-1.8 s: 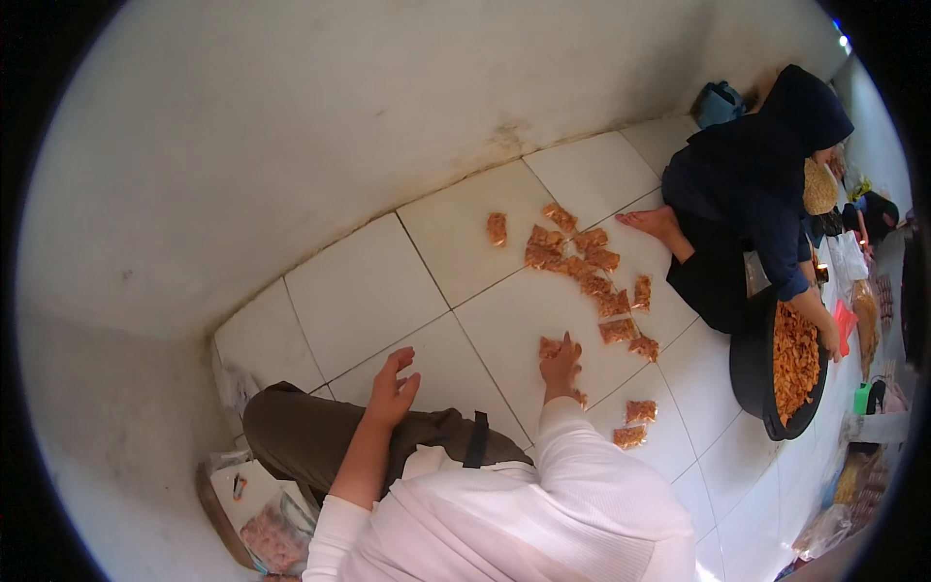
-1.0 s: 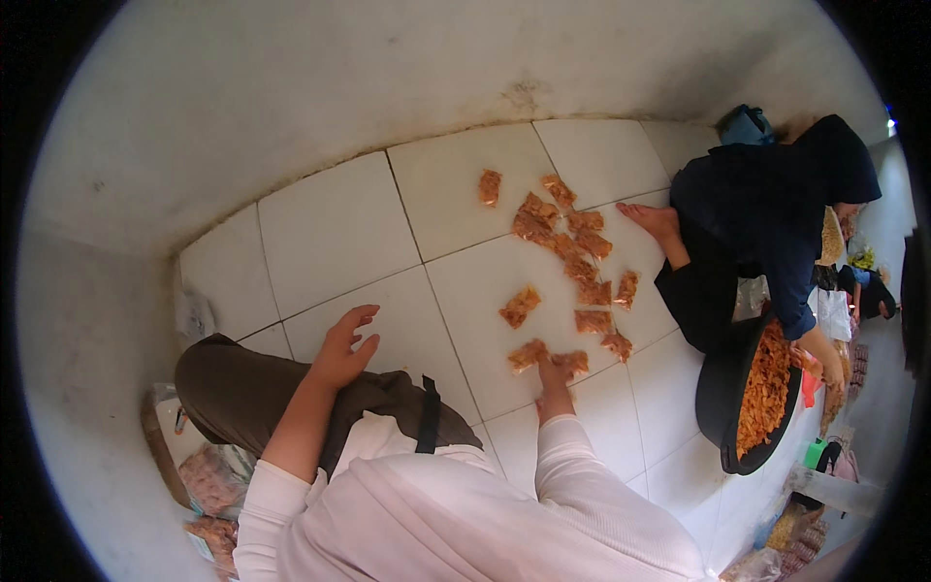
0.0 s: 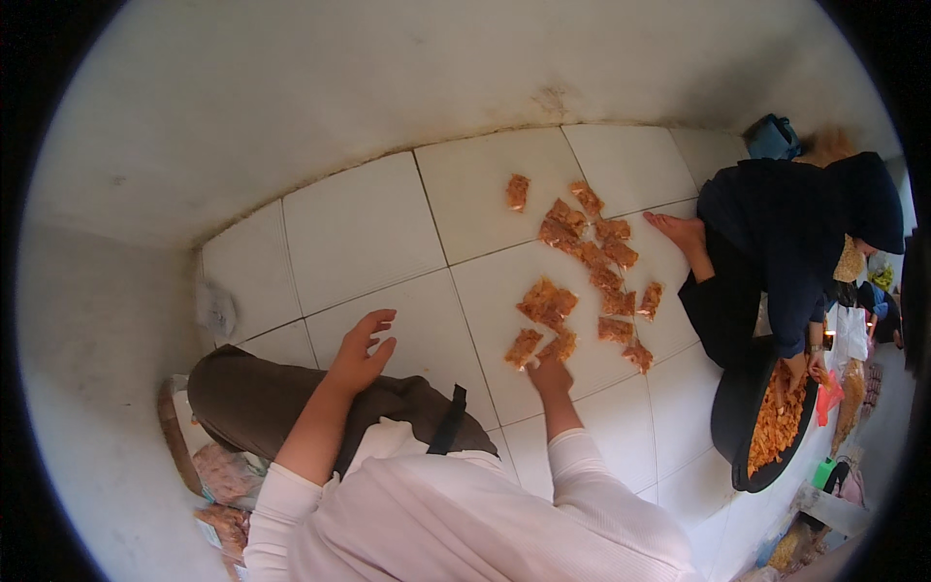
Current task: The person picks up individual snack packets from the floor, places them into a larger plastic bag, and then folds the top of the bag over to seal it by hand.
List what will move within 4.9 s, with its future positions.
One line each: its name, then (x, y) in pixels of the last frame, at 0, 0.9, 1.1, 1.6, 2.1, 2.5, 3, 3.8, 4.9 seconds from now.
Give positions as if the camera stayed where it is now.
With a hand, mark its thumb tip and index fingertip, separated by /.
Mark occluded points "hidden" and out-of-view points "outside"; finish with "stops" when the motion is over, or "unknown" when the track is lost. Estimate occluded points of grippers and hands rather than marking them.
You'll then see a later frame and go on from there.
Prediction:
large clear plastic bag of snack packets: (228, 473) (228, 473) (228, 473) (228, 473) (228, 473) (224, 464) (229, 462) (237, 454) (237, 453)
small orange snack packet: (522, 348) (355, 266) (204, 360) (237, 469) (243, 443) (242, 469) (240, 454) hidden hidden
small orange snack packet: (559, 348) (469, 398) hidden hidden hidden hidden hidden hidden hidden
left hand: (394, 343)/(393, 315) (341, 329)/(333, 301) (248, 366)/(231, 349) (260, 461)/(252, 450) (266, 451)/(264, 449) (270, 457)/(256, 466) (267, 456)/(263, 460) (220, 447)/(212, 444) (217, 453)/(220, 443)
right hand: (526, 364)/(544, 363) (405, 238)/(396, 218) (234, 332)/(226, 310) (241, 449)/(236, 443) (266, 407)/(261, 397) (262, 449)/(251, 435) (261, 442)/(250, 433) (254, 430)/(250, 426) (243, 446)/(230, 452)

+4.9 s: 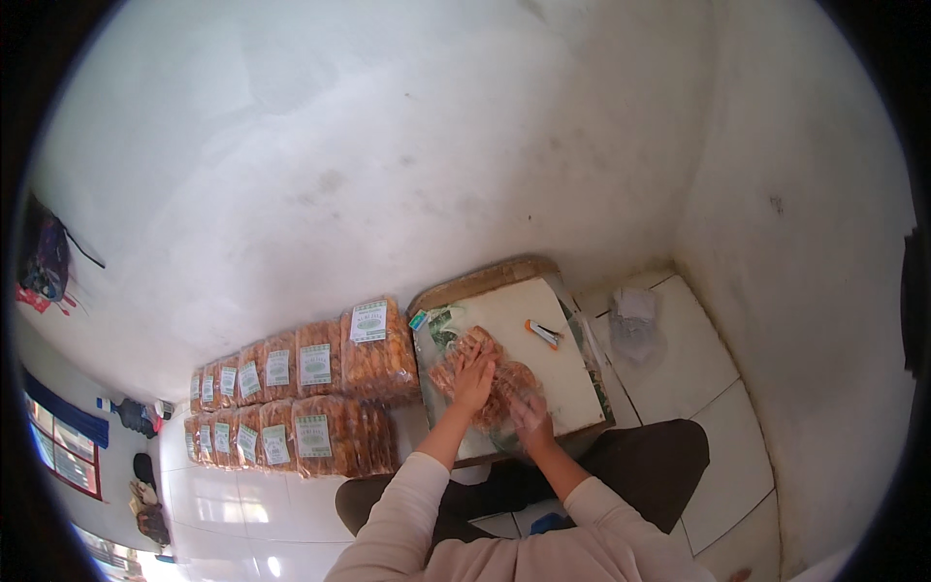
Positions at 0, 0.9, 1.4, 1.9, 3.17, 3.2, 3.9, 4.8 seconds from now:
left hand: (493, 365)/(498, 357) (499, 369)/(504, 359) (509, 378)/(502, 354) (517, 385)/(517, 364) (476, 384)/(465, 361) (471, 387)/(458, 365) (490, 419)/(474, 401) (493, 431)/(487, 411)
right hand: (516, 409)/(508, 396) (514, 409)/(509, 388) (534, 404)/(544, 388) (537, 408)/(536, 393) (533, 421)/(536, 390) (534, 423)/(541, 390) (520, 450)/(515, 438) (540, 442)/(536, 427)

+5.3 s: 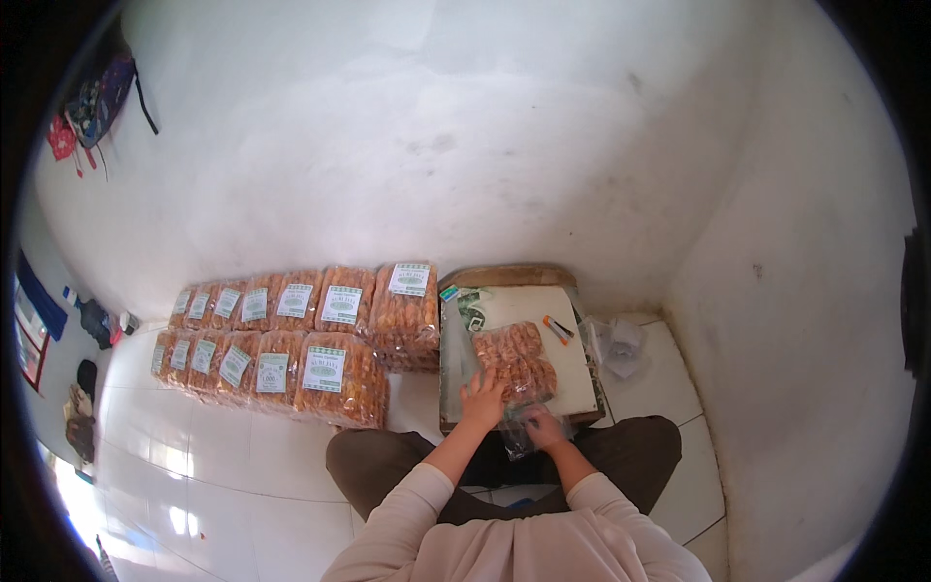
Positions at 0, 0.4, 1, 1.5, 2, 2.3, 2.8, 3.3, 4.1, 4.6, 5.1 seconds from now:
small orange snack packet: hidden hidden hidden hidden outside outside outside (705, 491) (566, 328) (577, 404) (559, 415)
left hand: (500, 402)/(506, 381) (507, 393)/(515, 377) (527, 391)/(533, 377) (548, 392)/(542, 367) (623, 412)/(637, 383) (680, 509)/(699, 493) (657, 563)/(668, 555) (684, 496)/(690, 494) (571, 344)/(571, 329) (542, 415)/(532, 382) (536, 407)/(527, 401)
right hand: (527, 423)/(524, 416) (526, 418)/(523, 412) (518, 418)/(516, 413) (514, 428)/(511, 409) (661, 415)/(662, 404) (659, 541)/(675, 539) outside (681, 488)/(684, 484) (573, 336)/(585, 287) (581, 414)/(590, 404) (558, 427)/(555, 415)

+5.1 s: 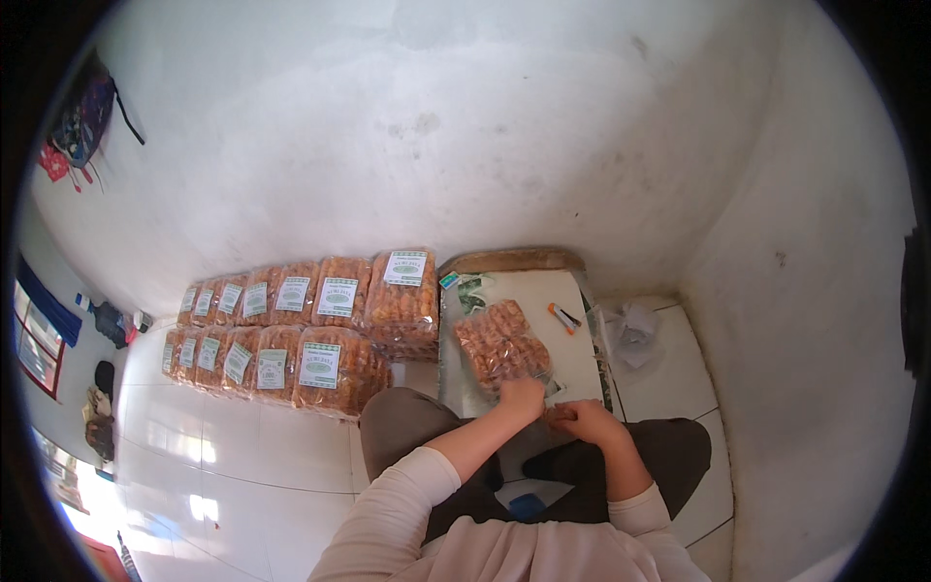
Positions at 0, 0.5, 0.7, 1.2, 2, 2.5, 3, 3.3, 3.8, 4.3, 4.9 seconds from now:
large clear plastic bag of snack packets: (502, 349) (509, 350) (507, 358) stops
small orange snack packet: (559, 416) (546, 409) (541, 406) (529, 400) (528, 409) (532, 407) (520, 387) (524, 390) (525, 385) hidden hidden
left hand: (539, 402)/(530, 395) (554, 395)/(548, 388) (526, 322)/(521, 318) (512, 333)/(506, 315) stops
right hand: (560, 426)/(557, 412) (533, 413)/(533, 397) (529, 411)/(529, 393) (533, 416)/(535, 392) (532, 423)/(528, 409) (533, 415)/(535, 399) (519, 408)/(520, 386) (519, 403)/(520, 384) (519, 401)/(518, 384) (516, 397)/(516, 383) (515, 401)/(523, 383)

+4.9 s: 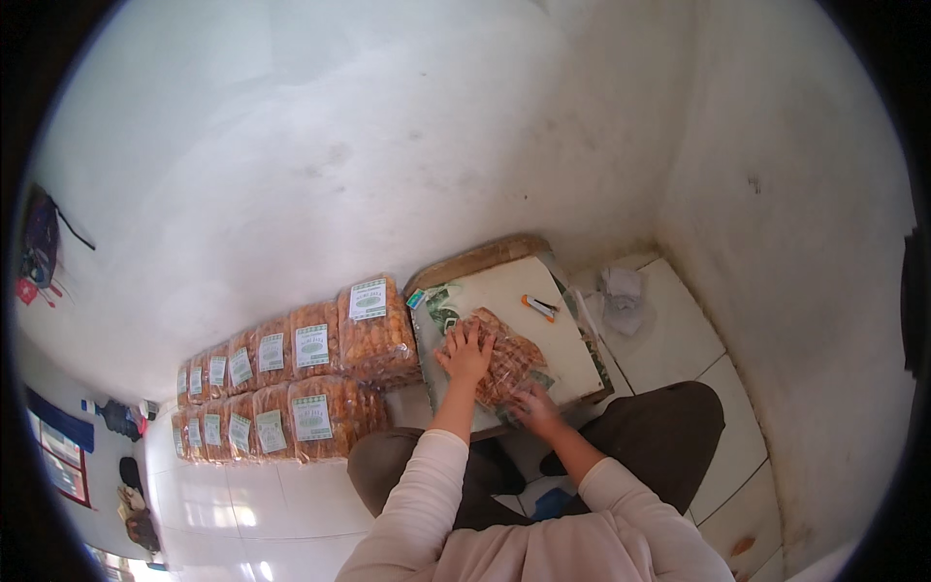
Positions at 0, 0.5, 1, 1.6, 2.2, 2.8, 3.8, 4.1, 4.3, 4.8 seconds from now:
large clear plastic bag of snack packets: (499, 361) (491, 356) (476, 363) (484, 342) (478, 344) (477, 345) (482, 349) (484, 351) (485, 353) (490, 363)
left hand: (490, 336)/(476, 323) (469, 372)/(466, 360) (464, 416)/(462, 393) (491, 380)/(489, 359) (499, 368)/(496, 351) (497, 339)/(492, 320) (491, 331)/(487, 319) (490, 336)/(487, 323) (490, 338)/(487, 325) (498, 351)/(489, 335)
right hand: (509, 406)/(513, 386) (514, 408)/(514, 387) (495, 412)/(509, 376) (505, 399)/(513, 367) (496, 403)/(503, 376) (497, 406)/(504, 383) (517, 385)/(512, 364) (516, 374)/(509, 351) (507, 375)/(510, 348) (523, 376)/(514, 356)

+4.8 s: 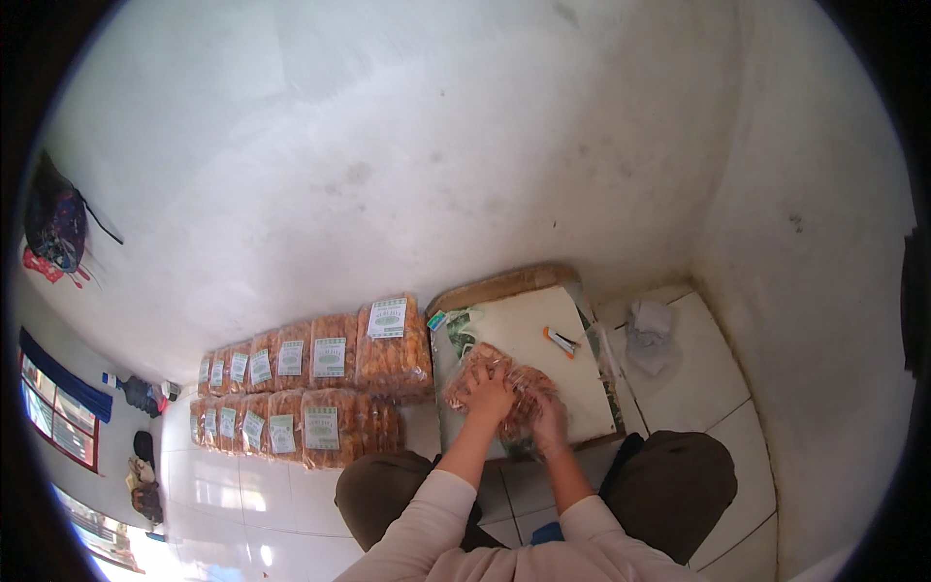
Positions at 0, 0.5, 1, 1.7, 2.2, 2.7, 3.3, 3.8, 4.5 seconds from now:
right hand: (535, 409)/(528, 388) (548, 411)/(547, 399) (535, 407)/(533, 399) (522, 403)/(522, 397) (519, 403)/(525, 397) (520, 392)/(524, 393) (524, 391)/(528, 388) (533, 394)/(533, 389) (530, 410)/(534, 401)

